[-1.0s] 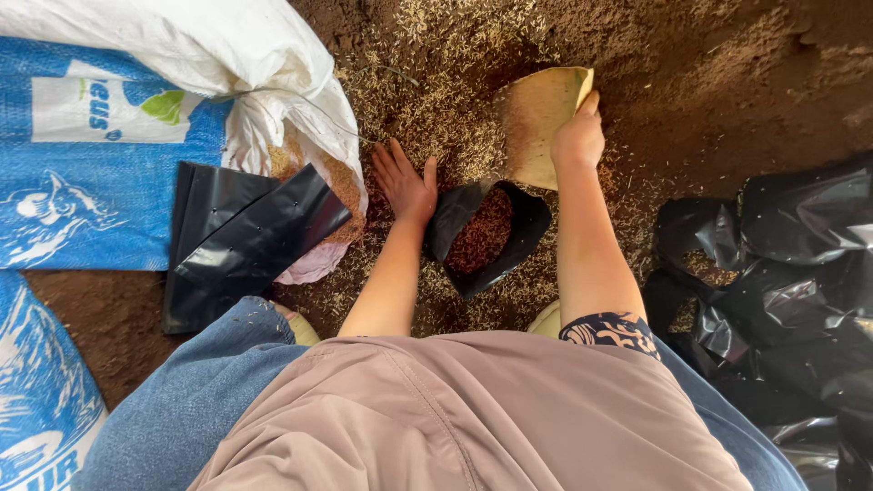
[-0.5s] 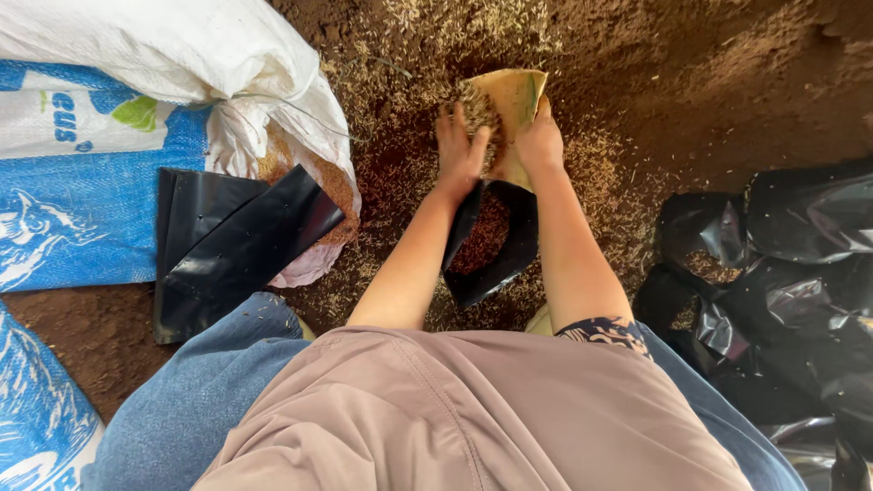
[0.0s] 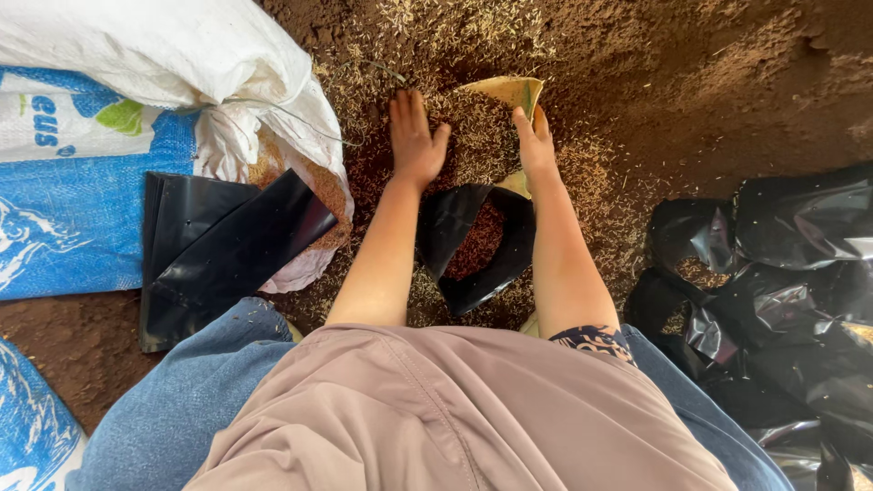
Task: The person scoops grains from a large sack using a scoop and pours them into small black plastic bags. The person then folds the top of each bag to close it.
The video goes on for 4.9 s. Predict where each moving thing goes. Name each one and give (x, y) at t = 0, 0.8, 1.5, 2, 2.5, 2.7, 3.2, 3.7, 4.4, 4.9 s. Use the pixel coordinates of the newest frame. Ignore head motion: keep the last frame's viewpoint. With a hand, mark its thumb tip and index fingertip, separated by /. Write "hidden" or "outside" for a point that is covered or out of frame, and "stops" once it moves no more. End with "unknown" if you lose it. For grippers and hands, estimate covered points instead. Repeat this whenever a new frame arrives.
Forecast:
yellow plastic scoop: (502, 125) (572, 126) (525, 220) (578, 191) (581, 184) (564, 172) (532, 157) (469, 75) (533, 120) (490, 127)
small open black plastic bag: (476, 245) (475, 230) (486, 252) (485, 251) (489, 274) (481, 242) (475, 235) stops
left hand: (448, 122)/(411, 85) (479, 232)/(451, 202) (471, 209)/(462, 210) (462, 205)/(453, 200) (472, 238)/(472, 232) (453, 190)/(457, 197) (417, 216)/(395, 166) (430, 150)/(404, 109) (421, 151)/(388, 122) (464, 139)/(427, 112)
right hand: (519, 110)/(535, 102) (619, 112)/(613, 122) (532, 228)/(586, 218) (582, 201)/(654, 176) (604, 177)/(637, 178) (581, 158)/(612, 156) (561, 138)/(578, 133) (466, 92)/(509, 26) (554, 105)/(586, 77) (508, 109)/(535, 97)

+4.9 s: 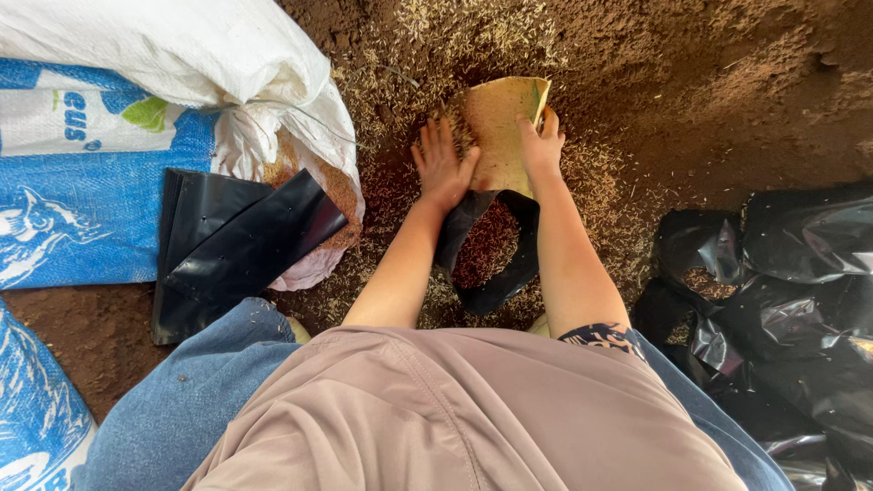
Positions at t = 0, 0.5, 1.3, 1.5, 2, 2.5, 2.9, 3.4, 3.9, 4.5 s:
yellow plastic scoop: (503, 132) (525, 109) (558, 104) (592, 124) (534, 182) (635, 174) (578, 159) stops
small open black plastic bag: (490, 250) (490, 250) (490, 250) (492, 237) (495, 252) (507, 240) (506, 233) (488, 216) (487, 194) (487, 194)
left hand: (477, 146)/(441, 118) (454, 117)/(418, 87) (469, 128)/(468, 124) (499, 174)/(482, 178) (471, 208)/(463, 201) (479, 237)/(457, 238) (474, 215)/(464, 217) (437, 191)/(430, 194) (422, 175)/(413, 200) (419, 165)/(426, 178)
right hand: (522, 117)/(549, 105) (545, 89)/(582, 87) (590, 81)/(600, 82) (644, 107)/(647, 98) (523, 233)/(603, 206) (672, 200)/(666, 237) (572, 203)/(582, 213) (554, 206)/(555, 206) (472, 266)/(505, 242) (443, 250)/(440, 237)

